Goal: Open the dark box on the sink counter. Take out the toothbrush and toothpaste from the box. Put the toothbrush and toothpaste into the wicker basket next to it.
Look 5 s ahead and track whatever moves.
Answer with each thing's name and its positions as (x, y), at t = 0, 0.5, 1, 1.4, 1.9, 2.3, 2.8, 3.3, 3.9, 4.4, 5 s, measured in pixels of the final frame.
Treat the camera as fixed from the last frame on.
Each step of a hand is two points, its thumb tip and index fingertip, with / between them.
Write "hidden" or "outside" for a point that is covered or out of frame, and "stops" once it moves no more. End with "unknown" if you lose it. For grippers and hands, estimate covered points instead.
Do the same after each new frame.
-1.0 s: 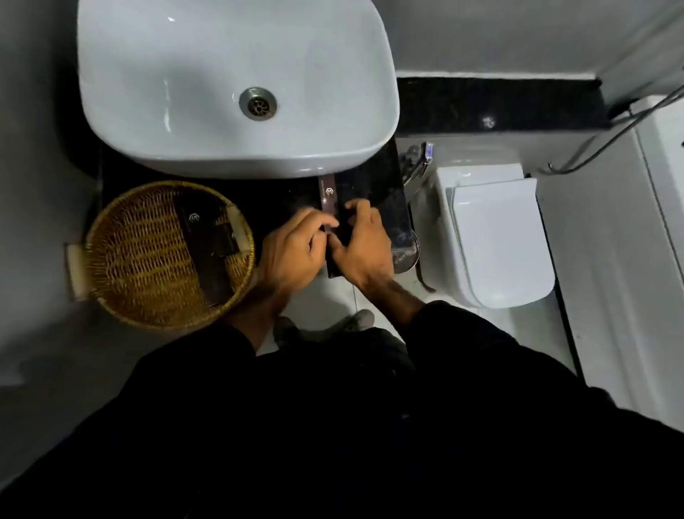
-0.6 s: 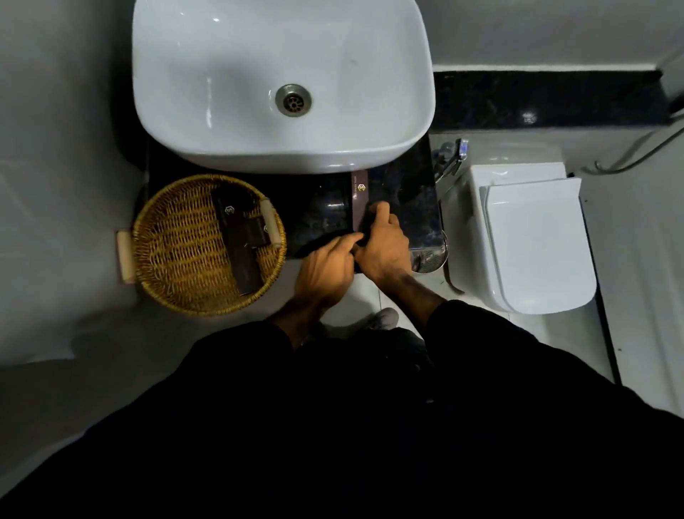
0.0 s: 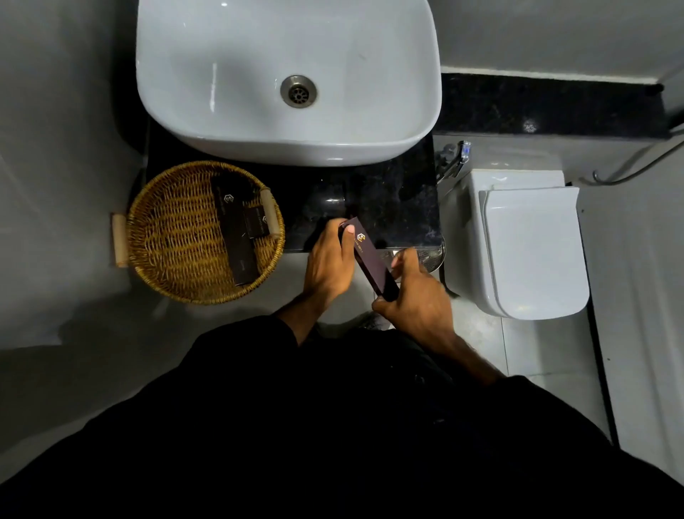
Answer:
long dark brown box: (371, 260) (380, 253) (388, 236) (446, 216) (469, 221) (521, 228) (477, 225) hidden hidden hidden hidden
white toothbrush: hidden hidden hidden hidden (422, 177) (467, 172) (440, 182) (457, 209) (431, 228) (266, 275) (224, 246)
small red and blue toothpaste tube: hidden hidden hidden hidden hidden (459, 198) (439, 205) (442, 224) (375, 239) (233, 249) (187, 234)
left hand: (347, 227)/(345, 225) (337, 229)/(356, 238) (359, 216)/(376, 230) (365, 221)/(370, 235) (417, 213)/(433, 202) (452, 191)/(462, 196) (435, 190)/(446, 195) (430, 181)/(442, 200) (386, 196)/(356, 200) (219, 230)/(235, 234) (183, 233)/(180, 224)
right hand: (374, 303)/(396, 271) (378, 269)/(403, 227) (381, 233)/(420, 188) (489, 192)/(534, 163) (498, 248)/(532, 225) (498, 250)/(514, 225) (485, 242)/(509, 210) (524, 240)/(514, 195) (418, 227)/(413, 218) (277, 356)/(255, 264) (228, 260)/(230, 245)

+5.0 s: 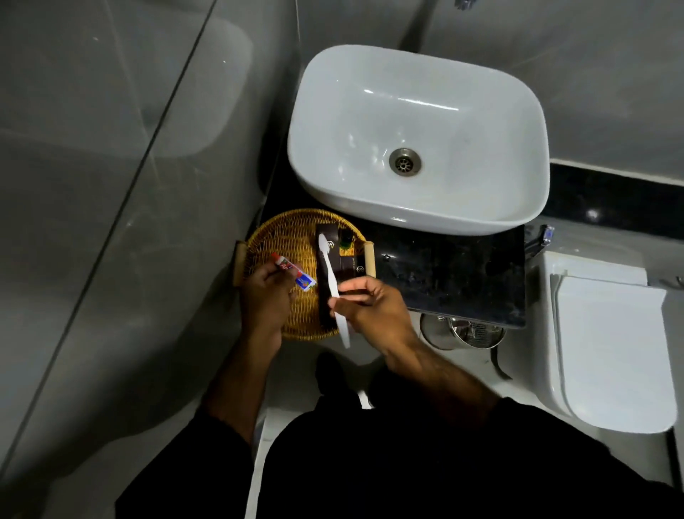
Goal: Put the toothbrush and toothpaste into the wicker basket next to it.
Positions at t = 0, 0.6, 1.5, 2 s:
white toothbrush: (335, 291) (310, 270) (301, 262) (303, 274)
left hand: (292, 270)/(289, 262) (292, 270)/(285, 261) (287, 266)/(277, 261) (276, 267)/(277, 262)
right hand: (330, 304)/(337, 291) (308, 276)/(312, 271) (301, 280)/(306, 274) (327, 284)/(323, 275)

